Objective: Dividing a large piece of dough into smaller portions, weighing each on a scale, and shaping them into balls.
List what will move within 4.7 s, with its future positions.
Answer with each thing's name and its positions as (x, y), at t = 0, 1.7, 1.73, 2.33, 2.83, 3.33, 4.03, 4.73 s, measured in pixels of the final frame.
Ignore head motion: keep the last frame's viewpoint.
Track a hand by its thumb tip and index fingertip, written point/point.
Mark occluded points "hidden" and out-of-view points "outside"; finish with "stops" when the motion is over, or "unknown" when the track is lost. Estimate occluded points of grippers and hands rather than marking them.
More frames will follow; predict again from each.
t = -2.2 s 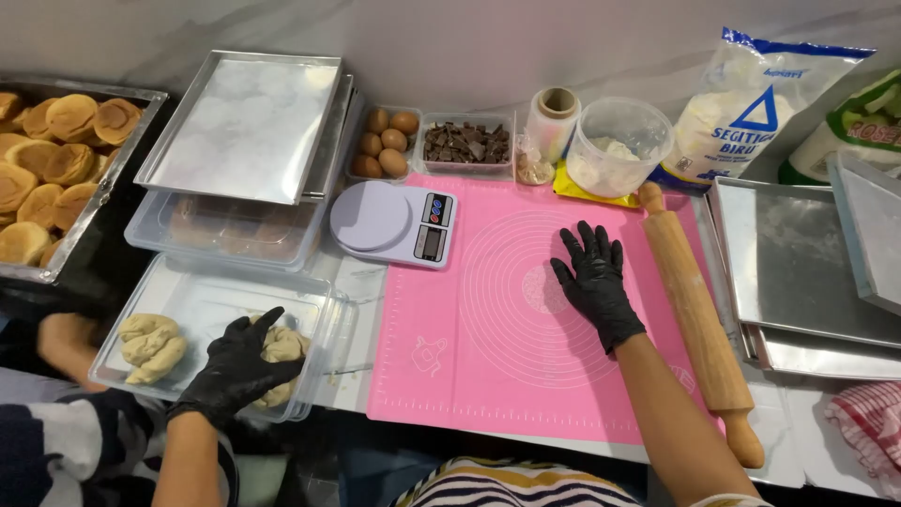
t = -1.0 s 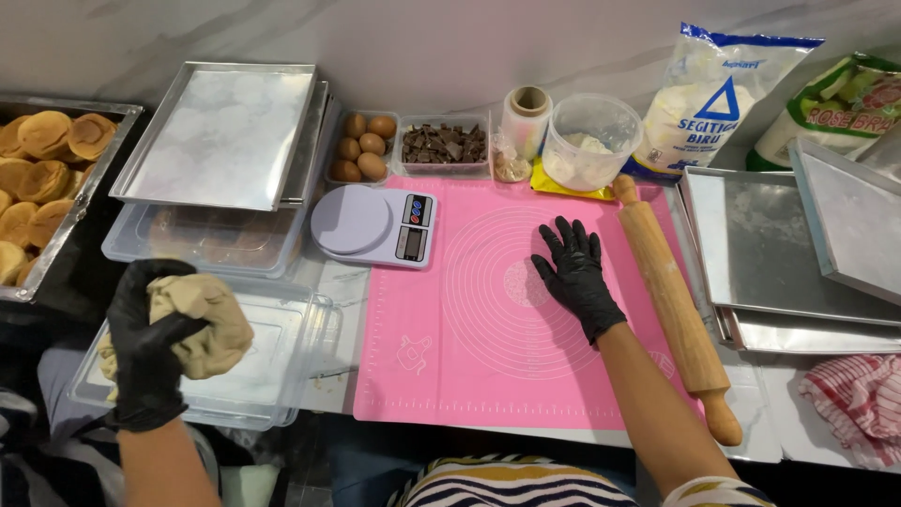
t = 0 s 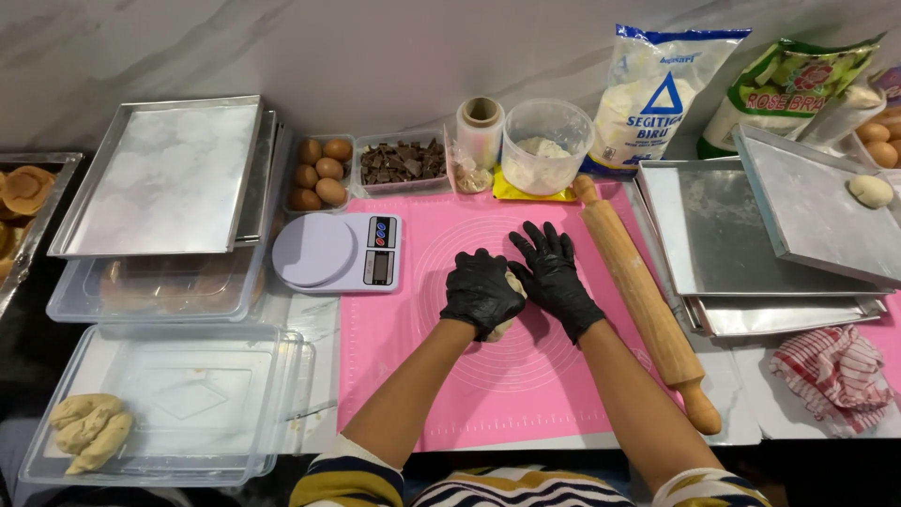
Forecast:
large piece of dough: (503, 300) (493, 301) (494, 301) (488, 301) (489, 299) (477, 310) (480, 294) (494, 302)
left hand: (511, 278)/(498, 274) (506, 298)/(487, 280) (506, 299)/(488, 281) (504, 296)/(495, 266) (478, 257)/(469, 246) (454, 242)/(450, 255) (455, 241)/(454, 251) (495, 258)/(490, 239)

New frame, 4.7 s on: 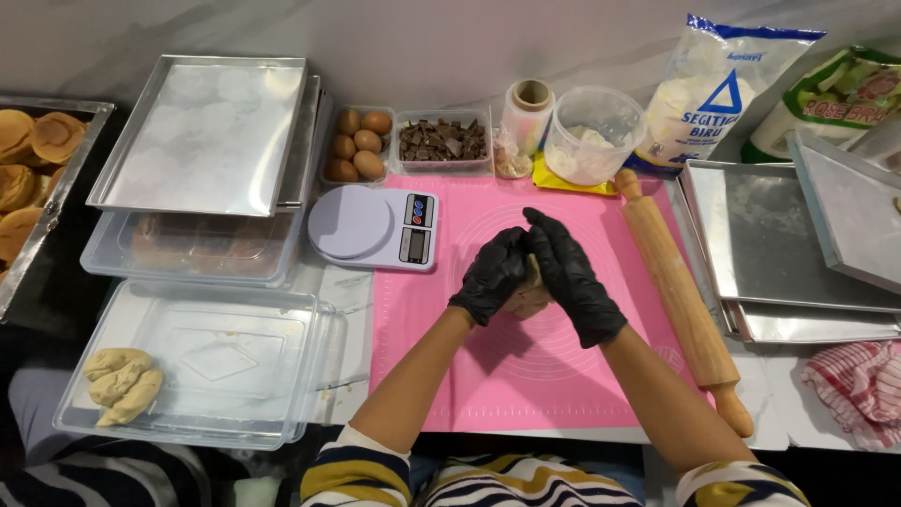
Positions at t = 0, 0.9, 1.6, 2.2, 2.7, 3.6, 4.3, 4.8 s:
large piece of dough: (528, 286) (528, 292) (537, 284) (525, 307) (524, 303) (525, 278) (523, 297) (522, 298)
left hand: (529, 242)/(525, 223) (520, 238)/(512, 252) (540, 267)/(525, 259) (529, 256)/(520, 263) (517, 252)/(511, 272) (529, 267)/(521, 262) (520, 255)/(508, 257) (503, 269)/(495, 278)
right hand: (539, 228)/(530, 207) (536, 260)/(545, 250) (552, 270)/(538, 256) (523, 258)/(522, 266) (527, 253)/(534, 275) (531, 271)/(532, 257) (525, 260)/(521, 260) (538, 264)/(532, 269)

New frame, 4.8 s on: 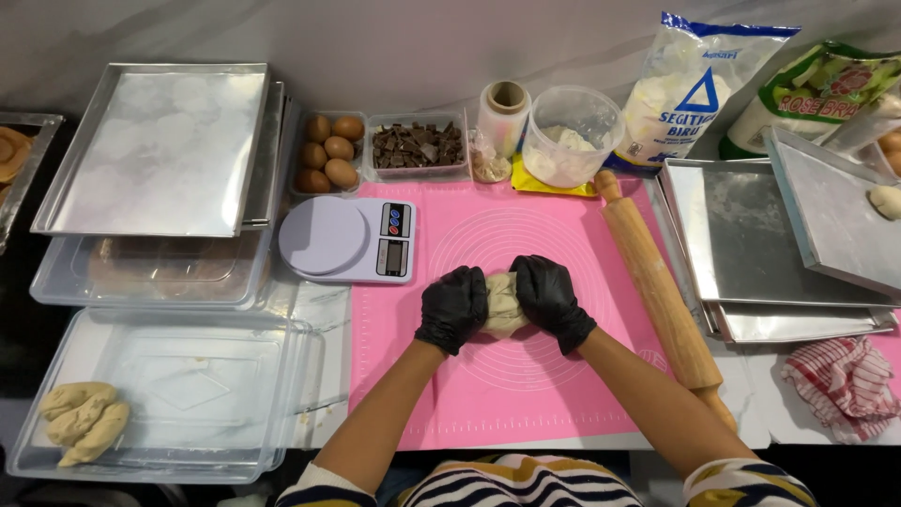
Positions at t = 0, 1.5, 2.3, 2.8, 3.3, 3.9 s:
large piece of dough: (503, 304) (510, 282) stops
small piece of dough: (85, 420) (82, 398) (87, 416) (216, 407) (425, 379) (535, 360)
clear plastic lid: (158, 394) (158, 394) (190, 431) (185, 389) stops
left hand: (482, 276)/(475, 285) (74, 386)/(67, 381) (79, 414)/(54, 378) (164, 386)/(206, 362) (415, 307)/(420, 308) (484, 339)/(469, 310)
right hand: (517, 269)/(512, 274) (475, 279)/(475, 255) (299, 438)/(295, 402) (337, 355)/(314, 333) (511, 306)/(498, 292) (508, 336)/(524, 278)

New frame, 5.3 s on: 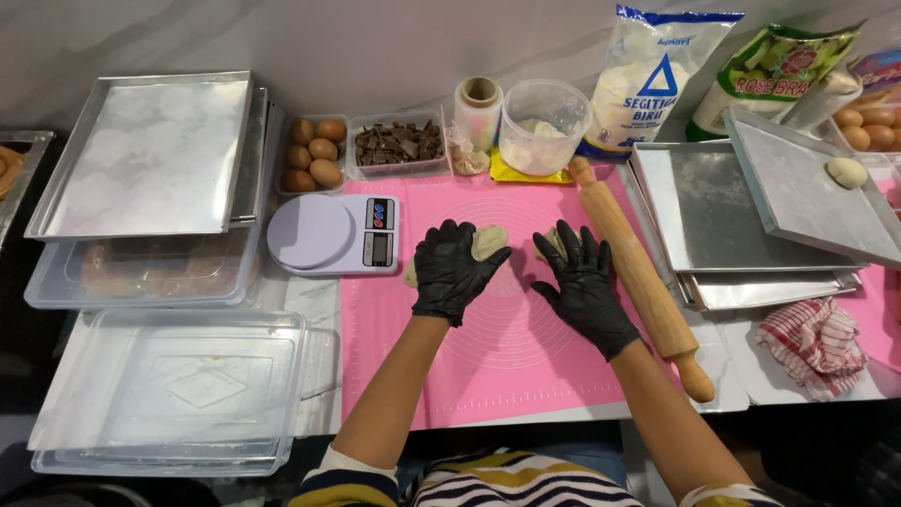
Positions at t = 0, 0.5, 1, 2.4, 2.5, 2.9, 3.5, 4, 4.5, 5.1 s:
large piece of dough: (467, 252) (465, 285) (467, 291) (489, 292) (488, 296) (488, 307) (485, 306) (491, 284) (491, 286) (497, 288)
small piece of dough: (556, 246) (544, 232) stops
left hand: (509, 256)/(471, 238) (454, 244)/(445, 249) (453, 246)/(445, 267) (475, 276)/(473, 272) (474, 267)/(477, 266) (472, 280)/(469, 282) (479, 283)/(469, 286) (473, 293)/(464, 277) (493, 309)/(480, 274) (488, 279)/(475, 275)
right hand: (536, 287)/(536, 239) (453, 236)/(458, 230) (452, 241)/(460, 248) (501, 278)/(500, 273) (495, 273)/(496, 266) (482, 283)/(493, 293) (496, 291)/(501, 285) (512, 275)/(504, 263) (494, 326)/(490, 266) (504, 301)/(504, 268)

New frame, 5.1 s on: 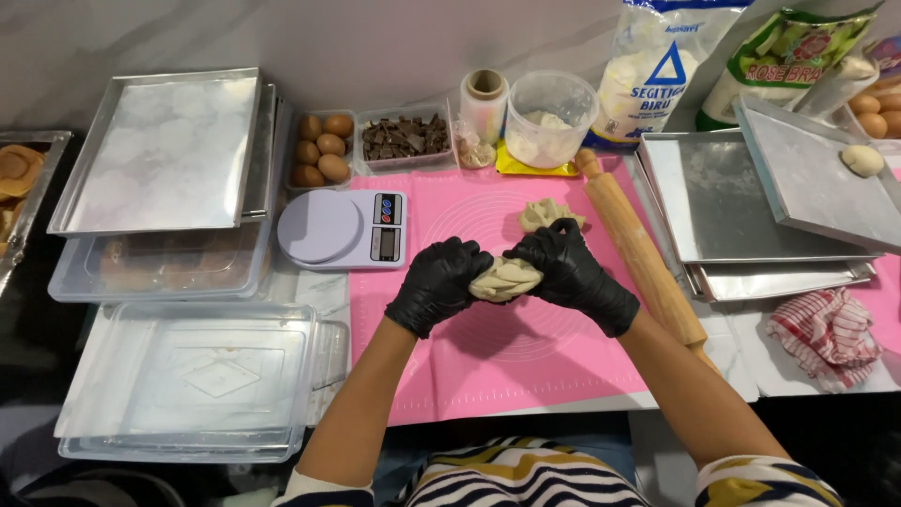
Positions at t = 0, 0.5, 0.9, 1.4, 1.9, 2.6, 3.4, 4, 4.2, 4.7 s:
large piece of dough: (505, 279) (517, 284) (516, 292) (501, 300) (503, 299) (505, 296) (486, 307) stops
digital kitchen scale: (342, 228) (342, 228) (342, 228) (342, 228) (342, 228) (342, 228) (342, 228) (343, 241) (345, 243) (374, 247)
left hand: (495, 268)/(483, 264) (491, 284)/(470, 282) (473, 284)/(449, 291) (453, 322)/(461, 295) (496, 286)/(481, 287) (488, 282)/(466, 291) (407, 264)/(406, 245) (352, 284)/(345, 269) (383, 305)/(355, 279) (364, 287)/(337, 264)
right hand: (512, 291)/(511, 258) (550, 286)/(537, 261) (558, 280)/(550, 267) (539, 318)/(527, 287) (510, 261)/(514, 260) (520, 261)/(539, 275) (488, 251)/(505, 242) (358, 209)/(368, 203) (353, 222)/(365, 211) (409, 261)/(414, 233)

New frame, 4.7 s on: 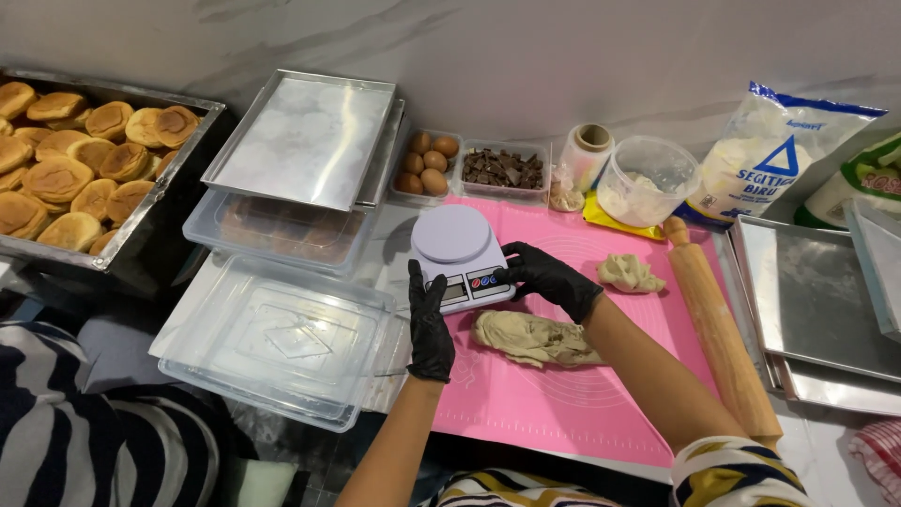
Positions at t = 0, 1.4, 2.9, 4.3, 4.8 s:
digital kitchen scale: (459, 258) (440, 259) stops
translucent plastic dough scraper: hidden hidden hidden (684, 360) (654, 324)
left hand: (443, 292)/(423, 265) (465, 369)/(465, 338) (558, 326)/(541, 328) (551, 340)/(553, 316) (564, 356)/(580, 325)
right hand: (491, 278)/(496, 255) (453, 291)/(456, 255) (589, 320)/(594, 328) (680, 390)/(706, 380) (658, 338)/(689, 307)

